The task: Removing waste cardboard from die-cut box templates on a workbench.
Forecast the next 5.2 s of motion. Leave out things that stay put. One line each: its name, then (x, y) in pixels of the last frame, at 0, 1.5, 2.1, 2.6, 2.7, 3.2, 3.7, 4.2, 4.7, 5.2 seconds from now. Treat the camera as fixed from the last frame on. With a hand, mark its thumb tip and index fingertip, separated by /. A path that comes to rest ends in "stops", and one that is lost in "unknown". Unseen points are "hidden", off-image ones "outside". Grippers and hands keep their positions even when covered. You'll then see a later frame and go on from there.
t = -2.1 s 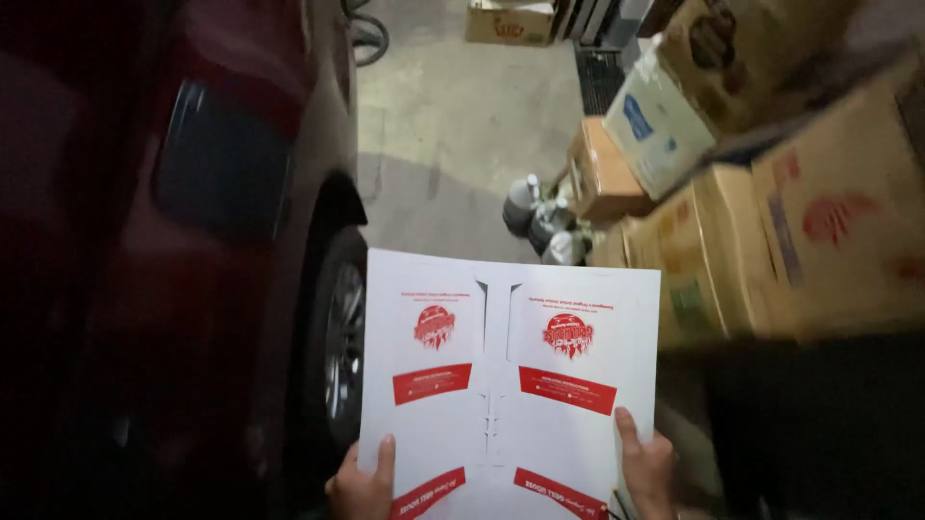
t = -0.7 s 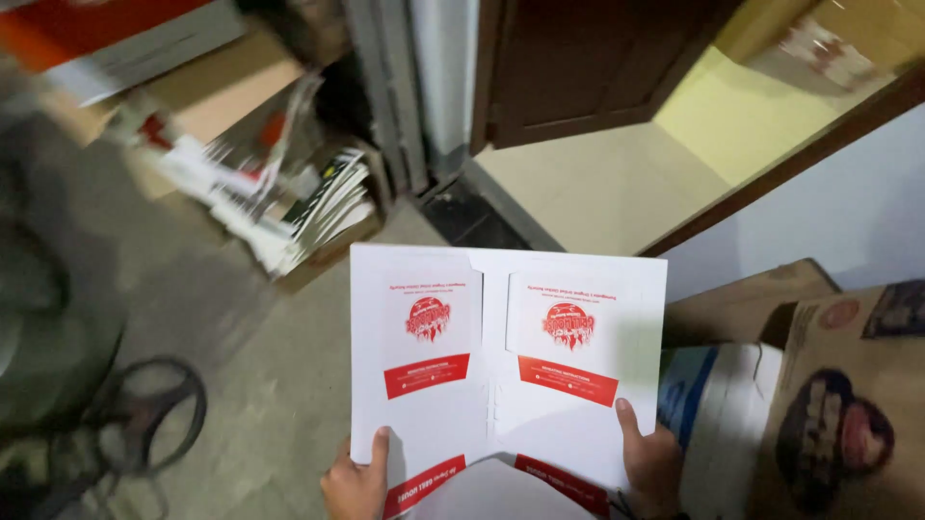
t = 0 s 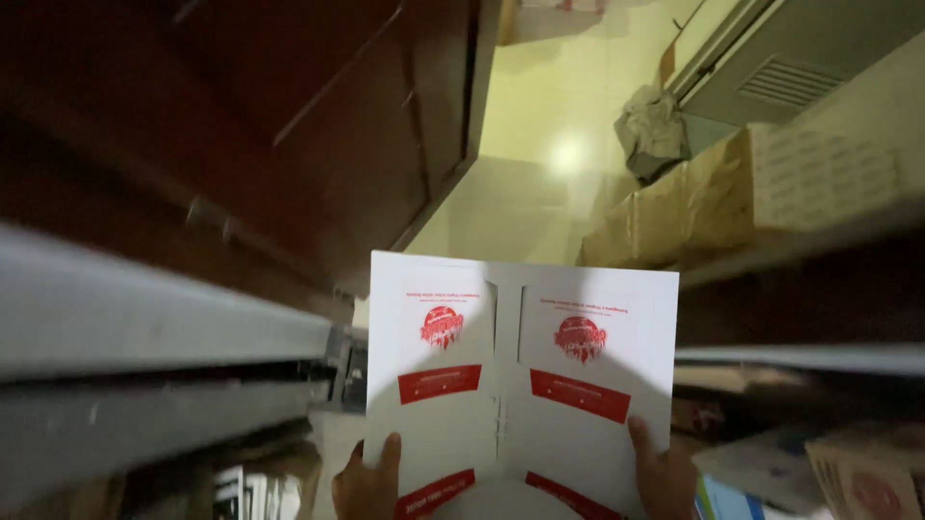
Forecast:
stack of white die-cut sheets with red print: (513, 393) (667, 237) (584, 222) (513, 274) (500, 285) (418, 352) (382, 450) (403, 505) (406, 519) (420, 494)
left hand: (392, 428)/(377, 444) (635, 258)/(625, 267) (593, 265)/(590, 279) (550, 308)/(554, 314) (541, 316)/(547, 317) (465, 370)/(473, 366) (437, 443)/(443, 428) (443, 463)/(445, 448) (447, 461)/(445, 434) (441, 467)/(443, 444)
right hand: (634, 421)/(642, 432) (719, 236)/(724, 254) (609, 182)/(616, 179) (500, 224)/(508, 211) (481, 235)/(485, 222) (384, 312)/(389, 297) (333, 437)/(334, 412) outside outside outside

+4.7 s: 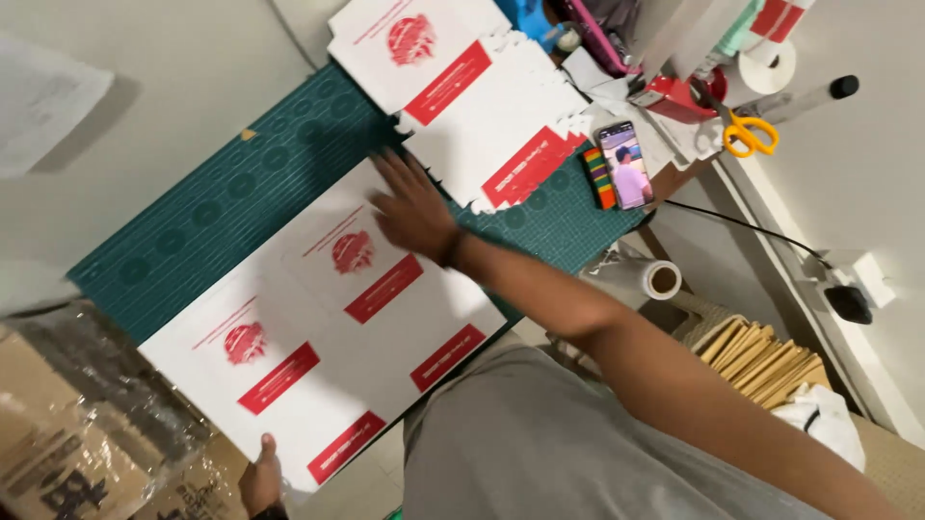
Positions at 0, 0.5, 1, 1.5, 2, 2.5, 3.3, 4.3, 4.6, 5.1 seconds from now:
pile of trimmed red and white box templates: (460, 94) (479, 82) (487, 139) stops
left hand: (266, 429)/(285, 469) (271, 429)/(280, 460) (279, 434)/(275, 455) (267, 441)/(264, 456) (284, 465)/(263, 480) (269, 481)/(252, 481) (281, 479)/(282, 477) (278, 478)/(280, 483) (277, 481)/(281, 490) (265, 496)/(265, 517)
right hand: (377, 212)/(370, 195) (390, 113)/(376, 91) (473, 314)/(484, 291) (471, 326)/(485, 299) (470, 326)/(488, 296) stops

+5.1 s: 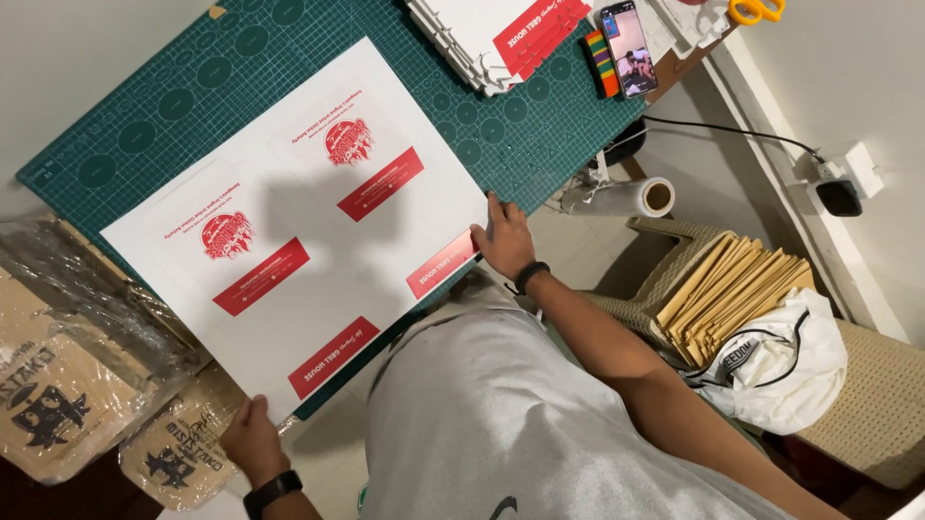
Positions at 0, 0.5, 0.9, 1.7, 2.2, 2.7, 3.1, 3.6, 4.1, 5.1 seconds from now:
stack of white die-cut sheets with red print: (306, 228) (308, 233) (310, 232) (309, 236) (309, 236) (297, 263) (318, 266) (326, 266) (340, 258) (324, 261)
left hand: (265, 402)/(268, 419) (266, 401)/(255, 396) (286, 391)/(281, 384) (277, 399)/(278, 417) (273, 391)/(239, 394) (245, 486)/(220, 466) (275, 413)/(259, 413) (348, 400)/(347, 396) (442, 297)/(442, 297) (438, 304)/(442, 309)
right hand: (474, 226)/(493, 192) (473, 226)/(493, 191) (473, 225)/(494, 191) (473, 225)/(496, 193) (474, 225)/(496, 194) (507, 193)/(518, 194) (479, 248)/(491, 223) (508, 274)/(479, 241) (468, 258)/(430, 233) (448, 309)/(378, 265)

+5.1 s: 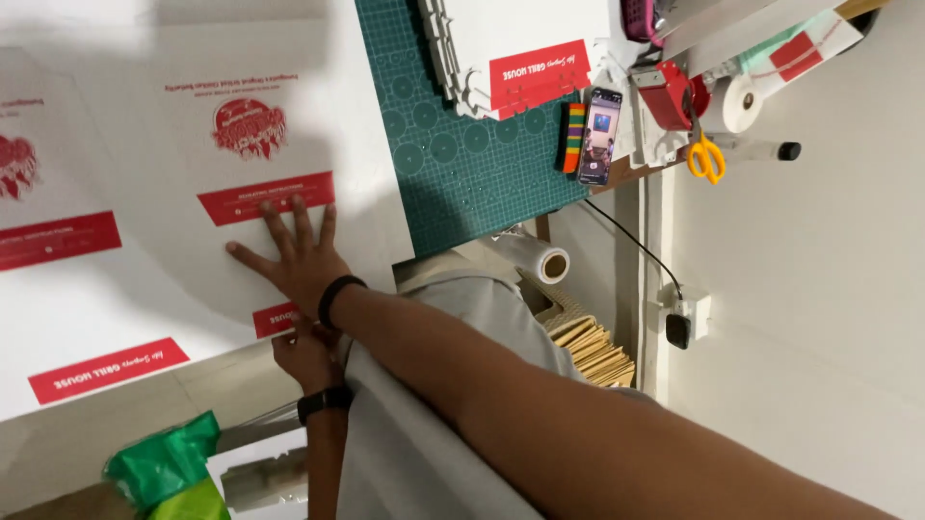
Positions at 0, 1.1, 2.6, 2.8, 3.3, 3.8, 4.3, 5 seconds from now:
stack of white die-cut sheets with red print: (159, 209) (164, 211) (180, 209) (171, 207) (166, 207) (170, 207) (169, 209) (176, 217)
left hand: (296, 313)/(300, 318) (307, 316)/(327, 329) (367, 306)/(375, 213) (370, 306)/(376, 213) (366, 305)/(375, 213) stops
right hand: (307, 323)/(237, 245) (339, 246)/(339, 216) (403, 285)/(384, 316) (399, 284)/(384, 316) (395, 290)/(376, 322) (401, 282)/(383, 318) (408, 285)/(380, 320) (395, 275)/(384, 311)

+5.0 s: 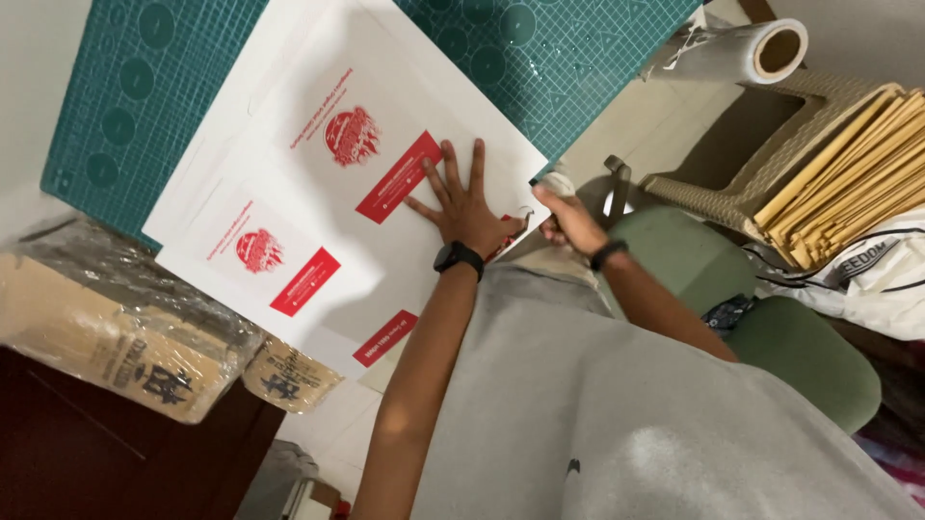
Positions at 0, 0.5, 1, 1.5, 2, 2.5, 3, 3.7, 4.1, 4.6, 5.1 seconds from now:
left hand: (523, 227)/(477, 142) (512, 219)/(472, 139) (526, 223)/(473, 137) (506, 181)/(497, 180) (415, 149)/(388, 149) (398, 101)/(295, 121) (386, 94)/(308, 117) (390, 75)/(305, 105) (446, 125)/(351, 100) (437, 117)/(356, 103) (428, 126)/(346, 105)
right hand: (534, 182)/(542, 221) (501, 221)/(530, 234) (508, 211)/(545, 237) (523, 202)/(532, 208) (404, 77)/(416, 70) (409, 109)/(418, 113) (387, 88)/(391, 77) (360, 86)/(354, 36) (386, 43)/(392, 84) (408, 40)/(439, 69) (368, 47)/(367, 62)

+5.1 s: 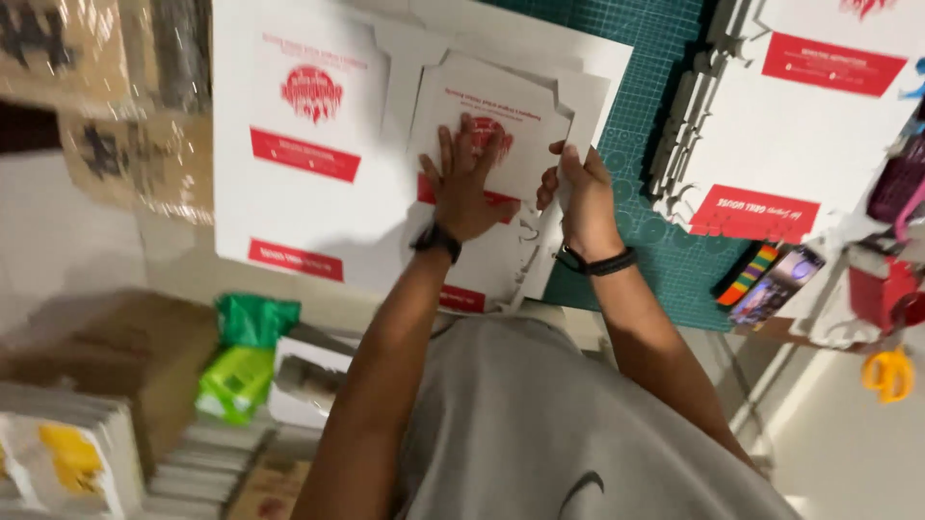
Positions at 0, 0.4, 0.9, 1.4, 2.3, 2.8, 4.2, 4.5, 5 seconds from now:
stack of white die-cut sheets with red print: (390, 166) (372, 172) (376, 176) (360, 181) (366, 164) (384, 171) (394, 180) (392, 170) (384, 181)
white cardboard waste strip: hidden (450, 57) (419, 72) (382, 173) (352, 142) hidden hidden hidden hidden
left hand: (517, 206)/(499, 130) (440, 80)/(415, 42) (408, 86)/(406, 68) (372, 164)/(363, 157) (335, 117)/(316, 113) (332, 300)/(327, 304) (370, 285)/(369, 314) (403, 273)/(395, 281) (399, 293)/(388, 315)
right hand: (570, 149)/(555, 149) (506, 176)/(507, 174) (551, 181)/(553, 195) (405, 195)/(407, 214) (415, 221)/(412, 199) (400, 177)/(403, 206) (384, 267)/(397, 275) (391, 277)/(413, 288) (384, 293)/(402, 302)

